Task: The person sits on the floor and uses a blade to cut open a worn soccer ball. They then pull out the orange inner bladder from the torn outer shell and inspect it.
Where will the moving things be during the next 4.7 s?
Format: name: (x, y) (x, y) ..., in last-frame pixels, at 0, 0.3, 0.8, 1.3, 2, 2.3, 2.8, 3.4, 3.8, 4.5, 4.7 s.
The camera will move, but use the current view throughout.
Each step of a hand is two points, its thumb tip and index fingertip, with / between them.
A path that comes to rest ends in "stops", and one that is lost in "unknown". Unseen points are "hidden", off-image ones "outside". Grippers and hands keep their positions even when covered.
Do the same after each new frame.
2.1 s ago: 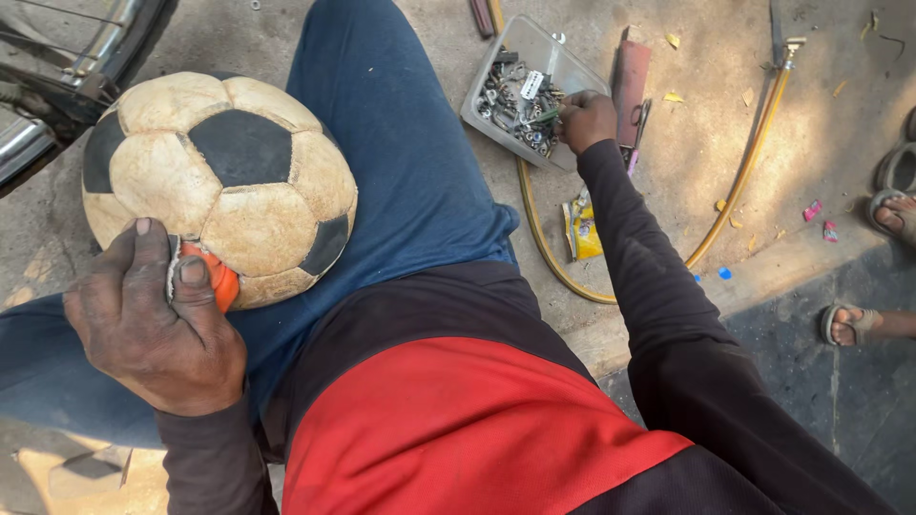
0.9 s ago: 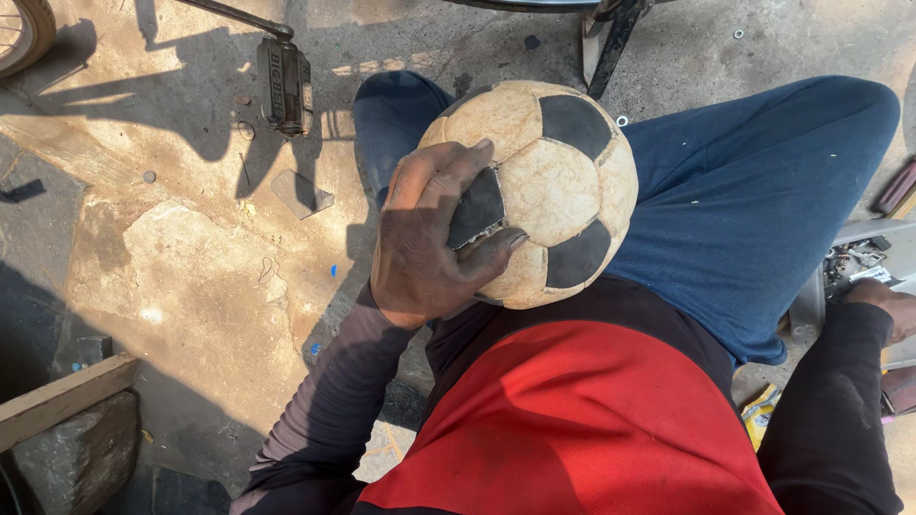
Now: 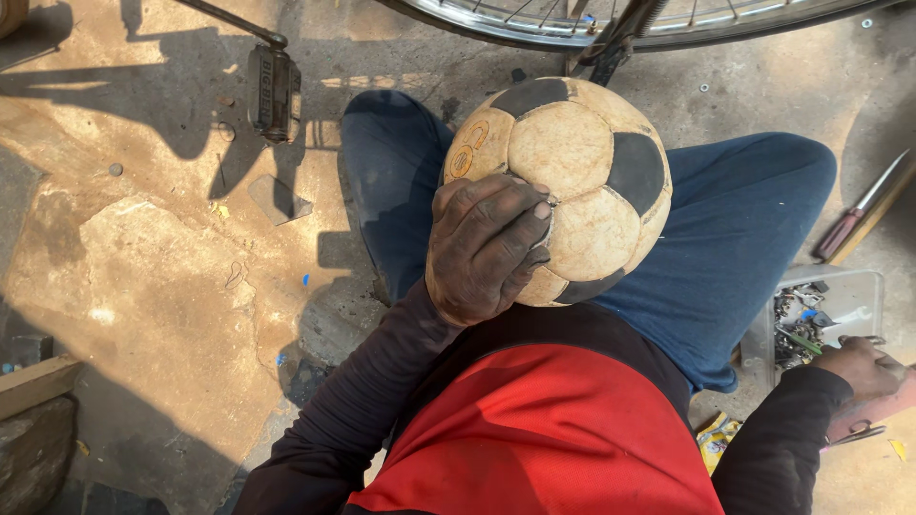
worn black-and-white soccer ball: (555, 192) (596, 209) (566, 194) (577, 179) (564, 162) (555, 157) (557, 151) (563, 179) (561, 173) (560, 162) (556, 160)
double-edge razor blade: (871, 321) outside (612, 203) (587, 226) (589, 210) (599, 194) (593, 173) (541, 125) (546, 117) (580, 201) (576, 198)
orange rubber ball bladder: hidden hidden hidden (540, 205) (565, 234) hidden hidden hidden hidden hidden (536, 237)
left hand: (552, 245)/(549, 209) (577, 256)/(602, 191) (551, 270)/(553, 209) (540, 231)/(534, 224) (550, 247)/(537, 252) (561, 248)/(544, 223) (570, 213)/(532, 169) (537, 244)/(524, 198) (531, 230)/(519, 206) (537, 242)/(525, 233) (529, 245)/(519, 237)
right hand: (863, 326)/(877, 333) (897, 326)/outside (617, 198)/(618, 195) (594, 233)/(601, 217) (596, 219)/(608, 190) (606, 202)/(617, 174) (603, 178)/(604, 150) (550, 138)/(559, 106) (555, 125)/(558, 97) (595, 205)/(599, 197) (593, 203)/(594, 197)

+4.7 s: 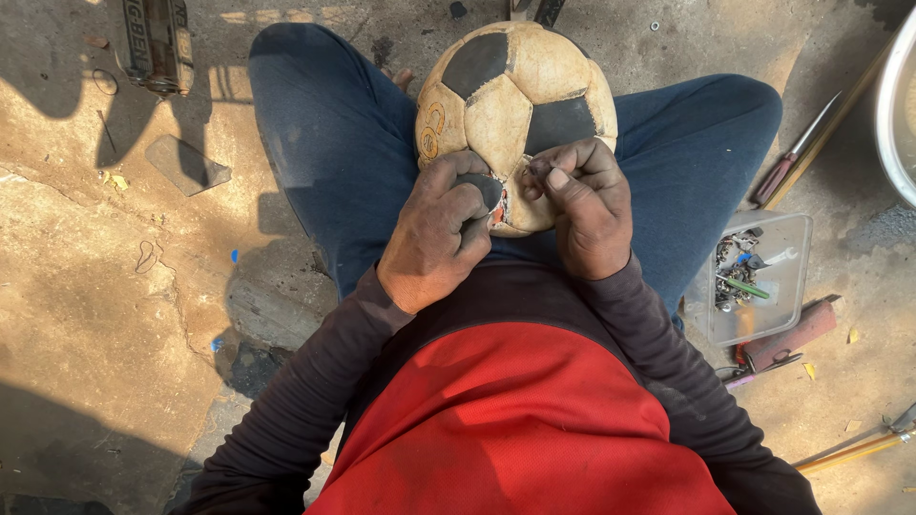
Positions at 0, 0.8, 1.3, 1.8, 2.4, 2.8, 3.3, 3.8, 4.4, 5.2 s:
worn black-and-white soccer ball: (515, 127) (500, 122) stops
double-edge razor blade: (540, 172) (504, 182) (496, 190) (496, 188) (491, 193) (493, 190) (493, 195) (494, 190) (497, 198) (497, 198)
orange rubber ball bladder: (497, 216) (478, 197) (466, 186) (469, 185) (465, 187) (465, 188) (464, 191) stops
left hand: (489, 224)/(477, 217) (480, 224)/(468, 183) (482, 231)/(472, 169) (483, 231)/(475, 162) (481, 234)/(473, 166) (481, 236)/(473, 163) (478, 240)/(474, 164) (477, 239)/(474, 166) (469, 234)/(471, 166) (463, 237)/(471, 167)
right hand: (557, 175)/(558, 168) (514, 189)/(516, 187) (498, 196)/(503, 195) (506, 196)/(504, 196) (503, 202)/(502, 200) (501, 198)/(504, 197) (504, 201)/(502, 201) (498, 198)/(503, 198) (499, 203)/(504, 203) (498, 204)/(502, 205)

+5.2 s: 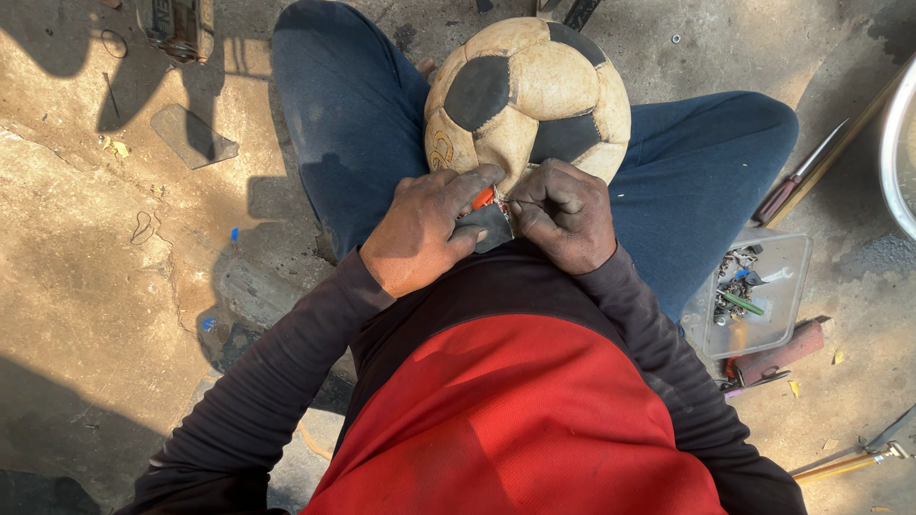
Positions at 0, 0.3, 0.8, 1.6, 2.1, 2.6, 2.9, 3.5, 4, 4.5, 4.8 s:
worn black-and-white soccer ball: (527, 122) (528, 122) (527, 125) (536, 128) (544, 128) (529, 132) (527, 134) (535, 132) (534, 132) (540, 118) (547, 132)
double-edge razor blade: (518, 202) (517, 201) (526, 194) (783, 191) hidden hidden hidden hidden hidden hidden hidden
orange rubber ball bladder: (484, 199) (487, 198) (485, 202) (506, 216) (504, 208) (502, 198) (510, 209) (525, 197) (531, 195) (541, 121) (536, 160)
left hand: (481, 238)/(496, 169) (481, 235)/(501, 166) (477, 245)/(499, 168) (497, 247)/(493, 198) (508, 235)/(500, 203) (504, 224)/(488, 198) (516, 239)/(499, 213) (507, 236)/(504, 227) (515, 229)/(521, 184) (453, 309)/(414, 298) (498, 137)/(494, 76)
right hand: (519, 207)/(523, 209) (518, 209)/(523, 209) (529, 200)/(535, 202) (795, 199)/(796, 207) (767, 258)/(800, 251) (470, 127)/(471, 101) (490, 123)/(495, 108) (513, 107)/(517, 97) (508, 99)/(517, 90) (546, 55)/(559, 14) (564, 78)/(579, 30)

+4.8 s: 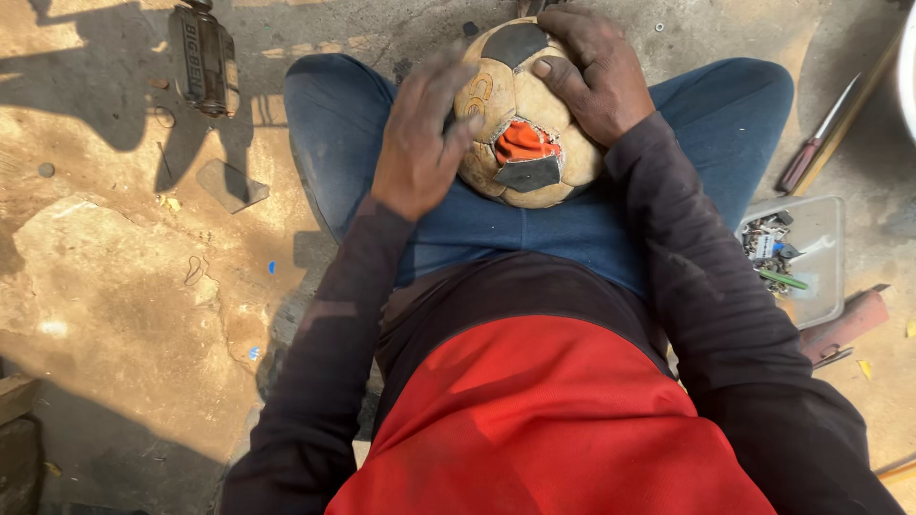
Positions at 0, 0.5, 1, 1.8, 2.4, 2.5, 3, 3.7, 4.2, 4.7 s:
worn black-and-white soccer ball: (530, 113) (578, 117) (588, 120) (571, 136) (577, 147) (581, 151) (580, 155) (542, 122) (579, 152) (576, 140)
orange rubber ball bladder: (524, 142) (582, 166) (640, 188) (580, 187) (608, 213) (606, 225) (611, 234) (553, 169) (609, 227) (610, 199)
left hand: (481, 122)/(471, 68) (607, 81)/(607, 39) (676, 79)/(656, 25) (652, 96)/(603, 34) (675, 84)/(635, 42) (672, 71)/(620, 57) (683, 56)/(633, 62) outside/(514, 26) (647, 39)/(599, 56) (635, 24)/(590, 38)
right hand: (539, 61)/(547, 16) (572, 191)/(599, 190) (647, 217)/(670, 226) (534, 225)/(583, 173) (604, 216)/(617, 213) (605, 227)/(621, 221) (611, 257)/(619, 261) (547, 174)/(559, 163) (596, 259)/(626, 272) (583, 193)/(620, 177)

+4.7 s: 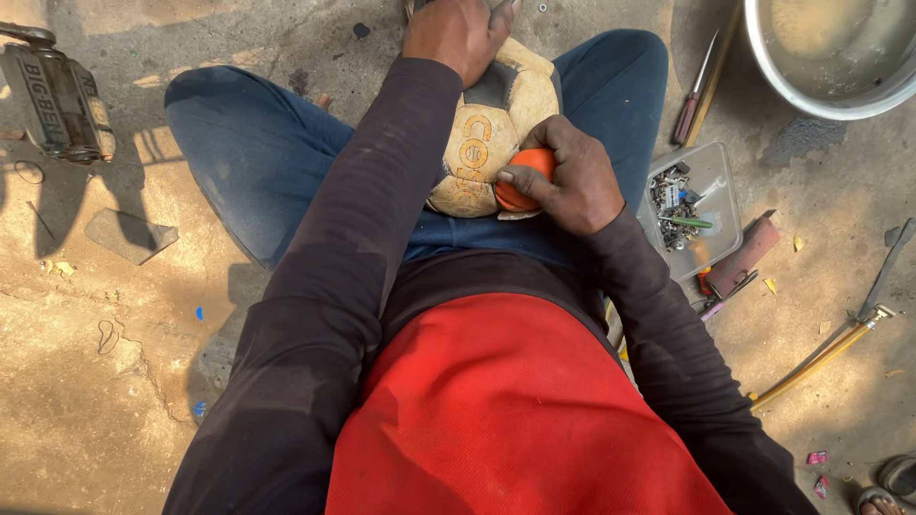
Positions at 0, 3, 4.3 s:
worn black-and-white soccer ball: (487, 126) hidden (557, 43)
orange rubber ball bladder: (527, 177) (552, 121) (544, 125)
right hand: (501, 177)/(532, 155) (545, 122)/(553, 125) (578, 110)/(584, 117)

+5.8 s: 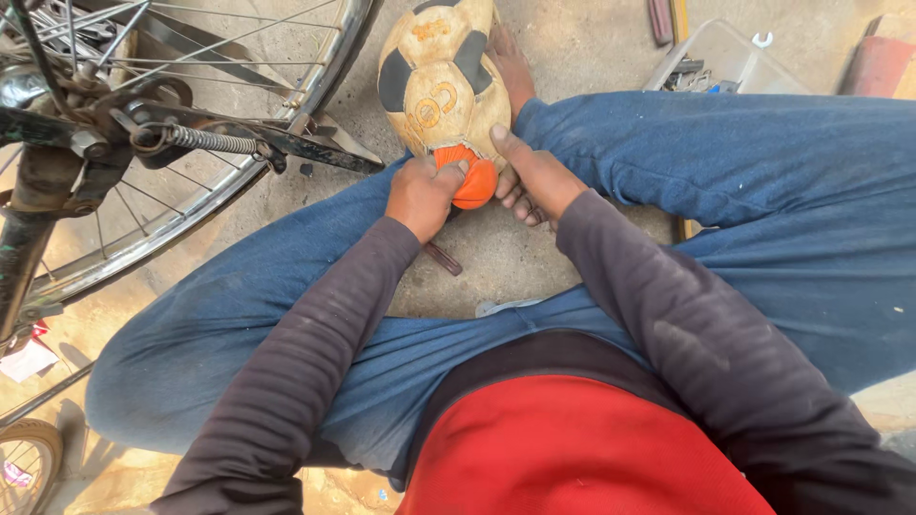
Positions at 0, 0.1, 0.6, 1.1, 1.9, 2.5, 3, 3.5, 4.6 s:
worn black-and-white soccer ball: (442, 79) (440, 82) (445, 93) (443, 82) (442, 80) (456, 142) (446, 153) (405, 197) (365, 203)
orange rubber ball bladder: (467, 176) (463, 178) (462, 189) (468, 168) (460, 114) (573, 124) (552, 110) (516, 134) hidden
left hand: (462, 171)/(454, 177) (460, 173)/(451, 177) (456, 179)/(453, 192) (463, 146)/(455, 158) (430, 115)/(407, 84) (531, 163)/(504, 83) (516, 164)/(466, 96) (484, 182)/(442, 145) (447, 124)/(421, 56)
right hand: (485, 145)/(490, 194) (484, 137)/(480, 194) (473, 188)/(468, 209) (484, 154)/(479, 181) (458, 133)/(472, 102) (570, 77)/(561, 86) (686, 46)/(677, 42) (796, 102)/(772, 109) (769, 217)/(768, 219)

